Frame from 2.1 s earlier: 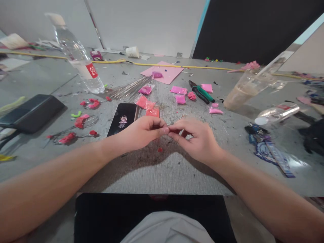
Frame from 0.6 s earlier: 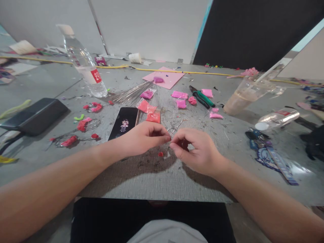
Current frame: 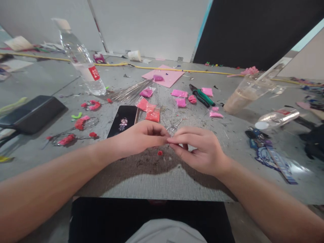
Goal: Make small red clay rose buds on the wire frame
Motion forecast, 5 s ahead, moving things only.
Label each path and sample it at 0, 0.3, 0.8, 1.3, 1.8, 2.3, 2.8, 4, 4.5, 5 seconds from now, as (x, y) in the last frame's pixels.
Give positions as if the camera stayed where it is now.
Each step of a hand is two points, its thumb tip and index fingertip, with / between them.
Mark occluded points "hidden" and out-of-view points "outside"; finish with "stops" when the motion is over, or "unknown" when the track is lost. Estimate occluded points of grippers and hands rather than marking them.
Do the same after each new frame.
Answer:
red clay rose bud: (160, 153) (160, 153) (160, 153) (160, 153) (160, 153) (160, 153) (160, 153) (160, 153) (161, 153) (170, 143)
small red clay petal: (168, 140) (168, 142) (169, 144) (170, 142) (170, 142) (169, 161) (169, 161) (177, 145) (179, 139) (180, 133)
left hand: (172, 141)/(169, 146) (171, 143)/(167, 148) (167, 147)/(160, 149) (170, 141)/(165, 145) (165, 133)/(163, 136) (156, 149)/(162, 153) (155, 151)/(162, 152) (157, 153)/(164, 157) (160, 152)/(162, 155) (169, 147)/(168, 144)
right hand: (173, 145)/(168, 147) (174, 145)/(168, 147) (169, 148)/(170, 147) (170, 145)/(174, 141) (171, 144)/(169, 145) (174, 161)/(169, 164) (173, 163)/(170, 167) (177, 147)/(179, 146) (178, 140)/(181, 141) (182, 133)/(183, 135)

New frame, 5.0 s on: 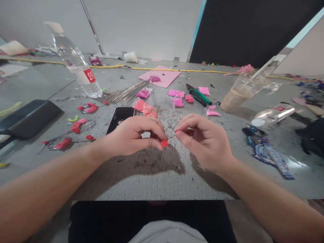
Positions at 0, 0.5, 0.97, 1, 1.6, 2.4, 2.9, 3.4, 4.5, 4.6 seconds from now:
small red clay petal: (176, 133) (174, 137) (172, 142) (172, 142) hidden hidden hidden hidden hidden hidden
left hand: (165, 148)/(164, 144) (167, 150)/(168, 146) (169, 151)/(170, 146) (169, 151)/(170, 146) (168, 150)/(170, 146) (168, 149)/(170, 146) (167, 145)/(168, 141) (170, 150)/(169, 142) (167, 143)/(169, 140) (166, 141)/(168, 141)
right hand: (177, 133)/(179, 135) (176, 139)/(177, 140) (173, 144)/(174, 142) (174, 144)/(174, 142) (172, 148)/(175, 147) (171, 149)/(172, 147) (172, 149)/(170, 144) (170, 148)/(167, 145) (171, 144)/(165, 138) (170, 142)/(164, 139)

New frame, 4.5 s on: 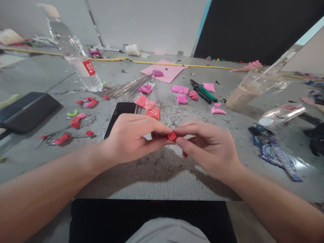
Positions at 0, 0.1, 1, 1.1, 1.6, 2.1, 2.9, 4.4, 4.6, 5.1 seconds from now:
red clay rose bud: (172, 136) (172, 137) (164, 133) (164, 132) (166, 128) (161, 112) (162, 134) (163, 138) stops
looped wire frame: (174, 124) (174, 124) (174, 124) (175, 129) (169, 135) (158, 146) (137, 166) stops
small plastic bag of red clay: (153, 113) (153, 113) (153, 113) (153, 113) (153, 113) (153, 113) (153, 113) (162, 124) (162, 124) (163, 116)
left hand: (173, 141)/(175, 138) (171, 139)/(174, 138) (162, 135)/(164, 133) (162, 135)/(163, 132) (166, 132)/(165, 129) (163, 117)/(161, 115) (160, 137)/(161, 137) (164, 122)/(160, 112) (161, 122)/(161, 113) (162, 115)/(158, 115)
right hand: (177, 142)/(171, 136) (176, 140)/(169, 136) (190, 118)/(187, 116) (187, 119)/(184, 117) (183, 126)/(180, 124) (180, 126)/(182, 130) (176, 134)/(177, 138) (177, 114)/(175, 118) (176, 119)/(176, 123) (170, 120)/(174, 124)

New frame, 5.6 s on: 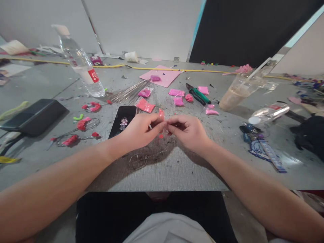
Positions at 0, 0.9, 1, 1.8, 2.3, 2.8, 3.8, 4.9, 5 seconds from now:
small plastic bag of red clay: (162, 118) (163, 123) (162, 122) (167, 121) (165, 121) (164, 120) (160, 127) (162, 120) (162, 122)
left hand: (167, 125)/(162, 133) (164, 127)/(155, 136) (165, 127)/(156, 137) (167, 128)/(158, 135) (167, 127)/(155, 135) (163, 122)/(159, 106) (166, 131)/(154, 129) (167, 129)/(164, 122) (168, 131)/(167, 119)
right hand: (167, 126)/(164, 127) (165, 127)/(167, 129) (165, 126)/(167, 129) (169, 132)/(172, 137) (175, 125)/(181, 132) (178, 126)/(180, 123) (166, 134)/(167, 137) (170, 127)/(168, 128) (170, 127)/(169, 128)

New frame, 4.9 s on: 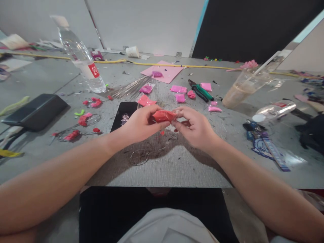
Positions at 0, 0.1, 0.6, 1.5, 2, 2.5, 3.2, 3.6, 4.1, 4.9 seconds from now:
small plastic bag of red clay: (164, 116) (164, 117) (160, 116) (162, 117) (162, 120) (160, 124) (167, 123) (170, 125) (167, 126) (168, 127)
pinch of red clay: hidden hidden (188, 102) (182, 122) hidden hidden (187, 119) hidden hidden hidden
left hand: (169, 125)/(166, 118) (170, 127)/(169, 115) (166, 120)/(161, 118) (168, 116)/(169, 119) (169, 118)/(170, 120) (169, 118)/(169, 123) (168, 120)/(168, 115) (169, 119)/(165, 120) (165, 118)/(162, 120) (170, 121)/(167, 125)
right hand: (171, 123)/(170, 125) (172, 124)/(170, 124) (187, 103)/(189, 109) (171, 125)/(169, 121) (171, 128)/(167, 129) (168, 130)/(165, 130) (174, 121)/(175, 120) (177, 120)/(179, 120) (175, 120)/(177, 123) (173, 123)/(174, 128)

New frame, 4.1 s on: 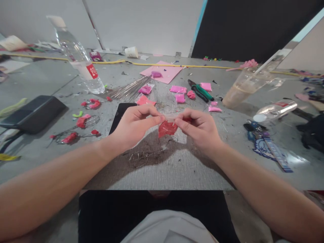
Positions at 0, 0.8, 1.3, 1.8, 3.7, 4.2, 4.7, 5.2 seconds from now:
looped wire frame: (140, 159) (140, 159) (140, 159) (140, 159) (140, 159) (145, 158) (150, 158) (149, 144)
small plastic bag of red clay: (167, 128) (167, 129) (167, 125) (159, 108) (148, 114) (143, 112) stops
pinch of red clay: hidden hidden (190, 121) (185, 112) (186, 109) (185, 118) (176, 124) (174, 128)
left hand: (165, 119)/(161, 122) (169, 122)/(166, 127) (167, 117)/(168, 120) (157, 107)/(159, 109) (155, 118)/(150, 116) (159, 162)/(150, 158) (168, 150)/(163, 152) (172, 135)/(167, 135)
right hand: (175, 122)/(177, 124) (172, 124)/(174, 130) (171, 119)/(174, 125) (182, 114)/(174, 106) (182, 111)/(183, 113) (181, 113)/(180, 114) (173, 128)/(171, 124) (172, 133)/(171, 130)

